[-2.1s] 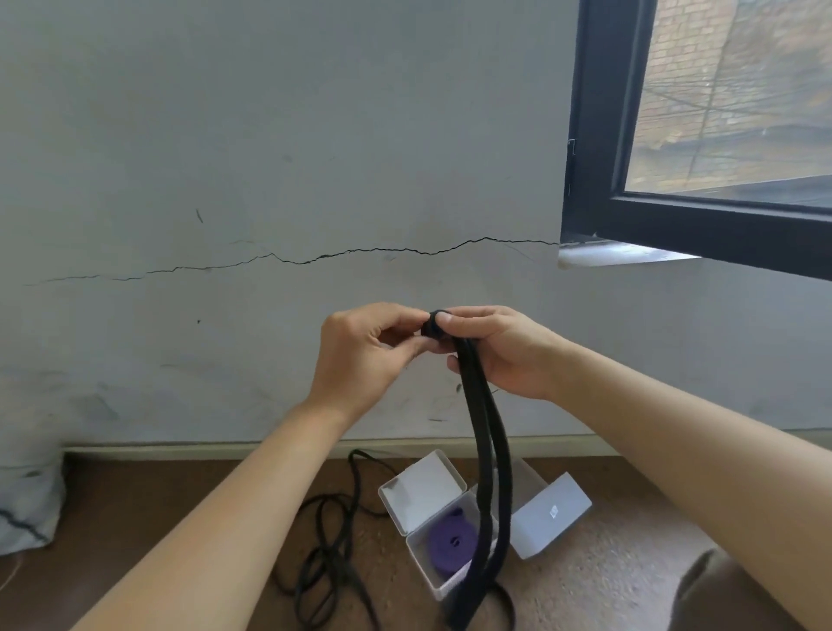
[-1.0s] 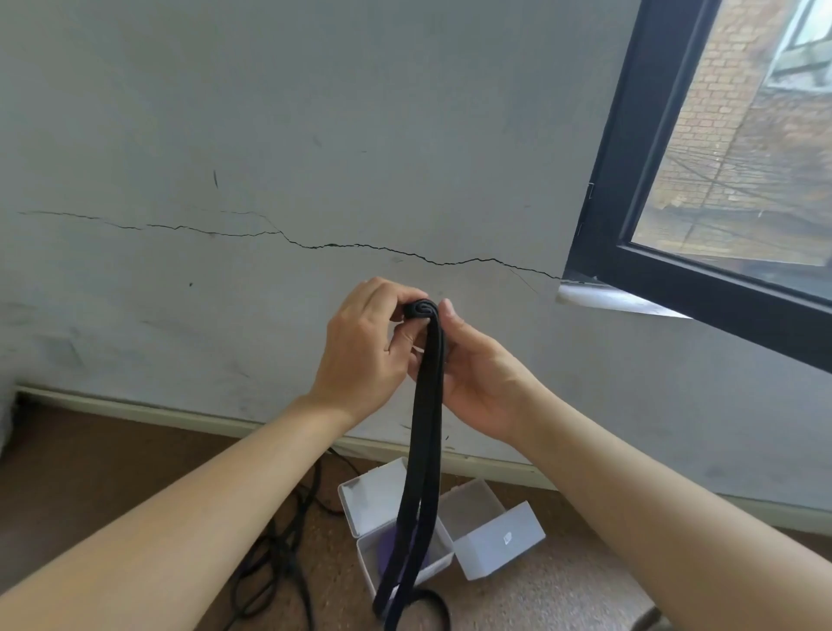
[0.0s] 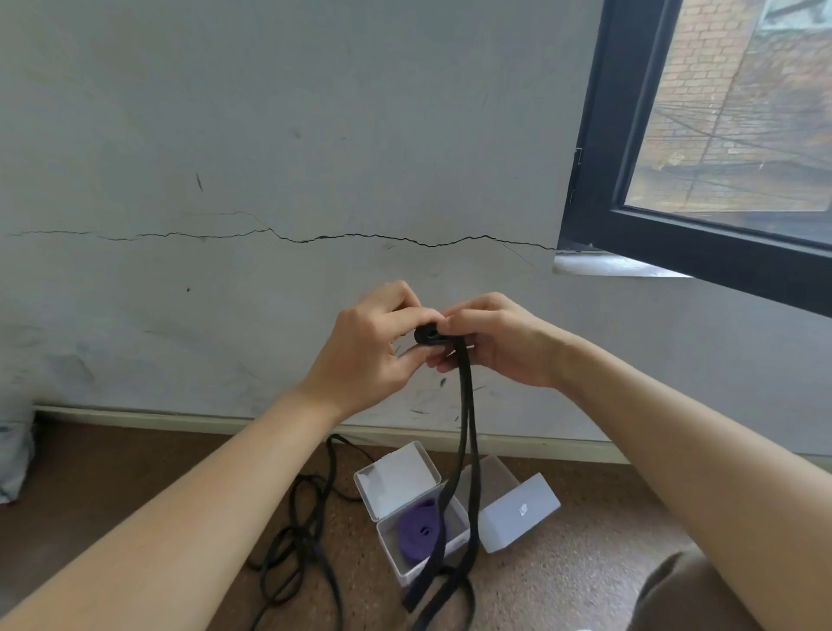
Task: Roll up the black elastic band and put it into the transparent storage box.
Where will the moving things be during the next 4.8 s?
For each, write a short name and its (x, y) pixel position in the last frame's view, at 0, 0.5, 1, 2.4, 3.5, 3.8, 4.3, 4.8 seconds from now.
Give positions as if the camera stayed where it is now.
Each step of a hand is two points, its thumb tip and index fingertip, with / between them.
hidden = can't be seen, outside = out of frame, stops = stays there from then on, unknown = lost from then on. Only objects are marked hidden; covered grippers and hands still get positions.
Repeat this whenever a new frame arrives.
black elastic band: (433, 334) (423, 313) (424, 315) (433, 344) (418, 307) (424, 325) (407, 307) (407, 309)
left hand: (439, 341)/(441, 317) (425, 320)/(424, 291) (423, 324)/(426, 290) (439, 359)/(421, 325) (439, 324)/(408, 292) (429, 348)/(413, 316) (419, 324)/(391, 298) (410, 323)/(397, 294)
right hand: (435, 330)/(423, 342) (435, 319)/(424, 327) (429, 324)/(419, 329) (438, 342)/(431, 352) (426, 308)/(408, 316) (432, 328)/(414, 339) (417, 280)/(381, 327) (402, 296)/(384, 332)

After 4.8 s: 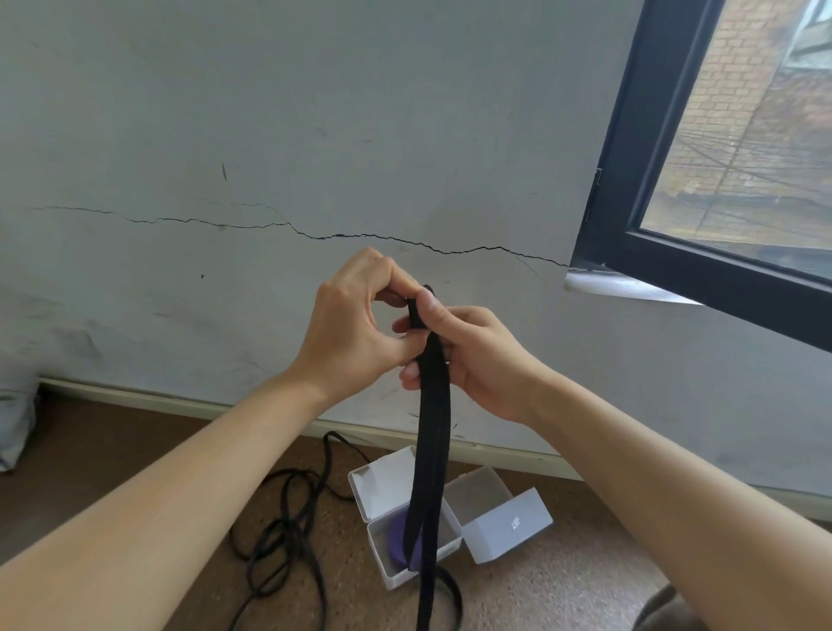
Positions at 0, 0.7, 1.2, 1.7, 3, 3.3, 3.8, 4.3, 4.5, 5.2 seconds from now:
black elastic band: (422, 312) (442, 278) (453, 269) (450, 203) outside outside (465, 125) (451, 298) (448, 311) (438, 346)
left hand: (423, 326)/(414, 296) (418, 280)/(462, 316) (435, 292)/(460, 299) (434, 215)/(465, 238) outside outside (483, 162)/(463, 85) (454, 301)/(444, 261) (432, 312)/(439, 315) (435, 333)/(437, 335)
right hand: (420, 299)/(397, 333) (448, 274)/(413, 290) (472, 252)/(420, 280) (459, 190)/(417, 208) outside (467, 22)/outside (503, 75)/(399, 164) (462, 259)/(422, 327) (455, 273)/(426, 343) (446, 311)/(417, 379)

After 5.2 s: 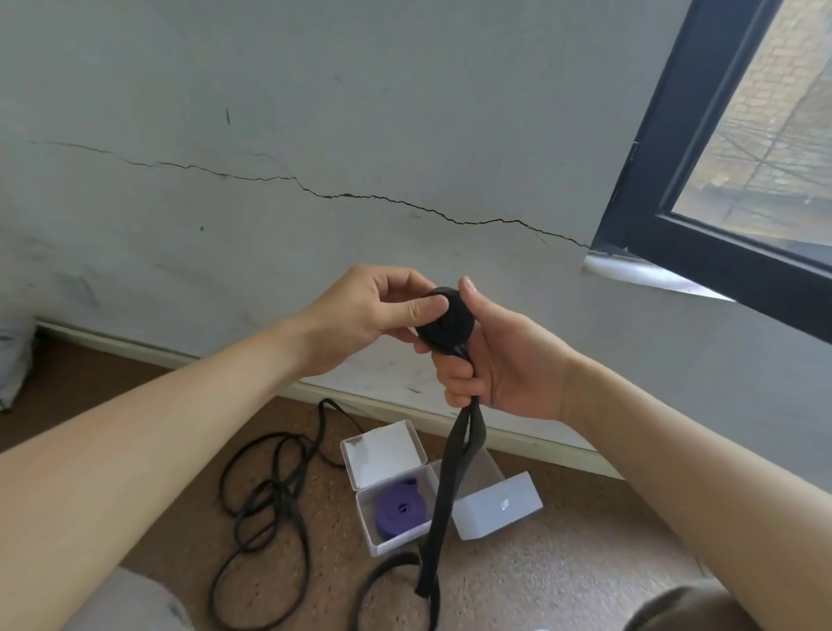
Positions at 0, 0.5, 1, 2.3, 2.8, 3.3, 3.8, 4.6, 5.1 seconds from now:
black elastic band: (443, 319) (438, 319) (437, 328) (451, 309) (439, 313) (437, 355) (448, 308) (429, 341) (424, 355)
left hand: (442, 304)/(443, 307) (447, 295)/(442, 297) (451, 306)/(439, 312) (440, 329)/(442, 315) (427, 317)/(425, 315) (431, 359)/(429, 345) (433, 322)/(435, 304) (422, 343)/(426, 322) (417, 357)/(430, 332)
right hand: (455, 281)/(417, 353) (451, 279)/(408, 359) (450, 286)/(411, 365) (467, 277)/(426, 352) (466, 294)/(447, 313) (445, 363)/(447, 347) (459, 315)/(468, 310) (438, 370)/(437, 349) (437, 362)/(439, 347)

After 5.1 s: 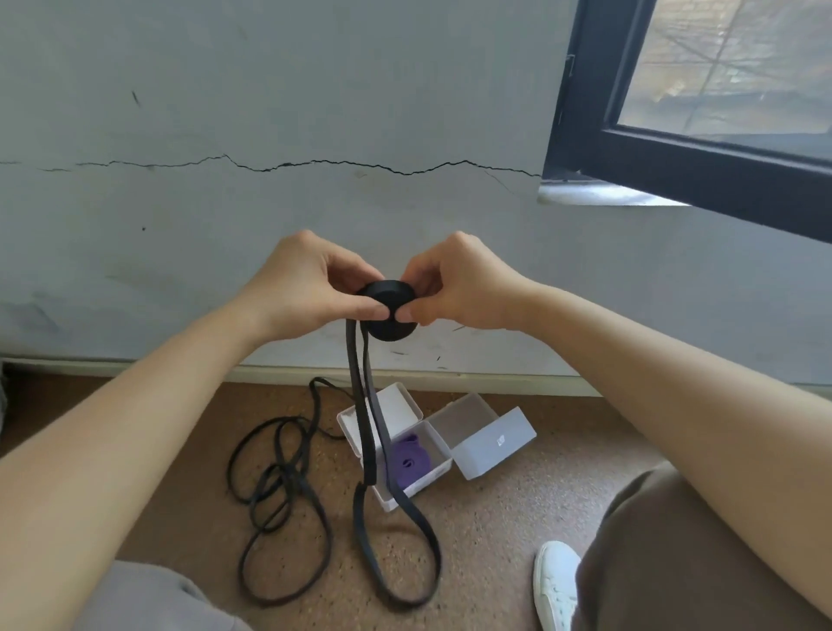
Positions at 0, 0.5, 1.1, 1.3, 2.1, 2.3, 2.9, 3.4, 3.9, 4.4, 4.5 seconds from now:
black elastic band: (387, 310) (396, 260) (394, 253) (398, 242) (401, 295) (403, 297) (399, 263) (408, 228) (402, 226) (394, 321) (393, 324)
left hand: (380, 312)/(389, 285) (387, 278)/(382, 251) (383, 264)/(376, 242) (380, 237)/(378, 220) (389, 287)/(407, 252) (390, 293)/(411, 252) (390, 234)/(381, 227) (391, 227)/(386, 219) (386, 226)/(387, 218) (396, 323)/(398, 309) (392, 322)/(395, 312)
right hand: (401, 314)/(401, 300) (412, 269)/(414, 261) (413, 268)/(413, 259) (410, 260)/(410, 249) (410, 305)/(408, 279) (410, 297)/(409, 277) (411, 254)/(411, 251) (429, 226)/(427, 223) (421, 233)/(411, 235) (403, 318)/(399, 300) (399, 325)/(395, 307)

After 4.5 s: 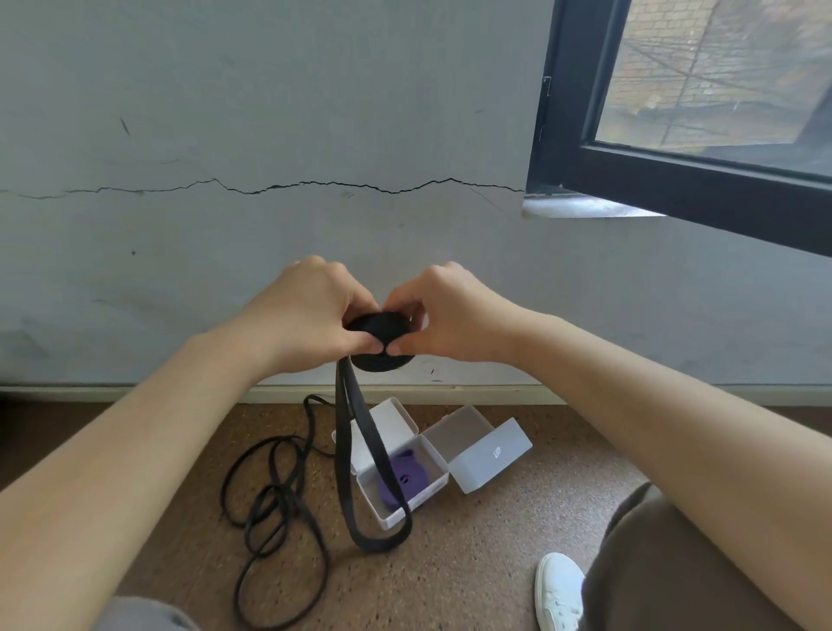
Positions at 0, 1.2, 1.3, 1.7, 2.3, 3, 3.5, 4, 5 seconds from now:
black elastic band: (382, 342) (392, 251) (392, 248) (379, 287) (382, 345) (389, 291) (392, 351) (399, 340) (410, 326)
left hand: (381, 340)/(384, 331) (370, 273)/(363, 254) (368, 266)/(363, 250) (364, 285)/(353, 273) (394, 344)/(385, 313) (372, 281)/(373, 271) (401, 342)/(395, 332) (403, 333)/(405, 306) (385, 331)/(383, 311)
right hand: (389, 343)/(383, 325) (413, 261)/(404, 251) (413, 257)/(401, 249) (394, 311)/(384, 297) (388, 338)/(382, 323) (412, 285)/(405, 272) (405, 343)/(390, 318) (410, 333)/(404, 320) (428, 317)/(419, 307)

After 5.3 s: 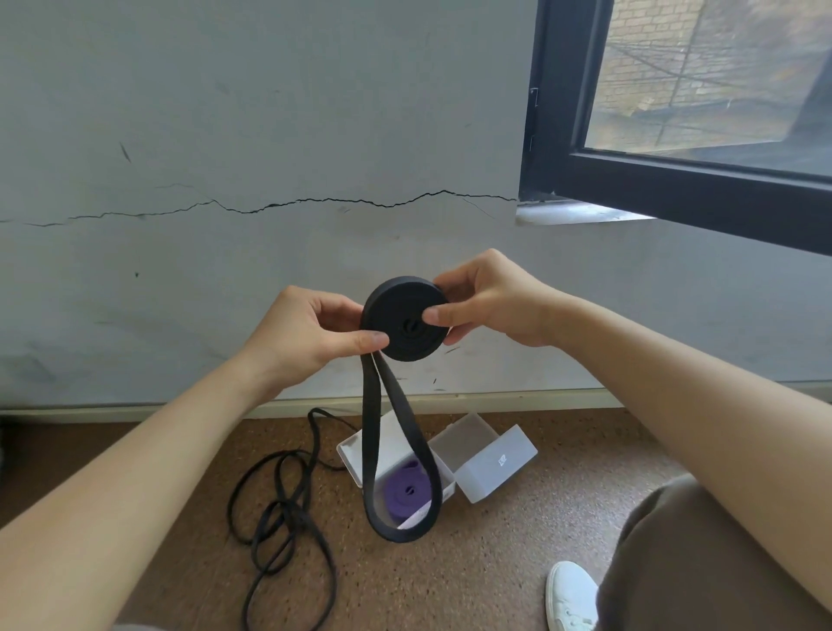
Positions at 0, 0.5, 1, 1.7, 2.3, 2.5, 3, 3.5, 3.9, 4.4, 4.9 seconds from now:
black elastic band: (407, 319) (403, 341) (407, 325) (410, 303) (398, 310) (397, 349) (402, 320) (393, 298) (386, 317) (382, 346) (404, 300)
left hand: (385, 344)/(384, 324) (386, 349)/(386, 331) (381, 318)/(386, 304) (381, 322)/(393, 298) (370, 282)/(381, 282) (385, 317)/(395, 310) (373, 274)/(398, 313) (354, 259)/(399, 289) (358, 264)/(390, 288) (376, 291)/(384, 308) (353, 288)/(367, 281)
right hand: (429, 314)/(417, 305) (400, 345)/(382, 309) (398, 306)/(395, 298) (405, 287)/(402, 276) (400, 294)/(404, 288) (390, 350)/(364, 266) (383, 305)/(373, 277) (381, 279)/(383, 238) (371, 306)/(390, 266) (383, 338)/(357, 296) (402, 301)/(394, 255)

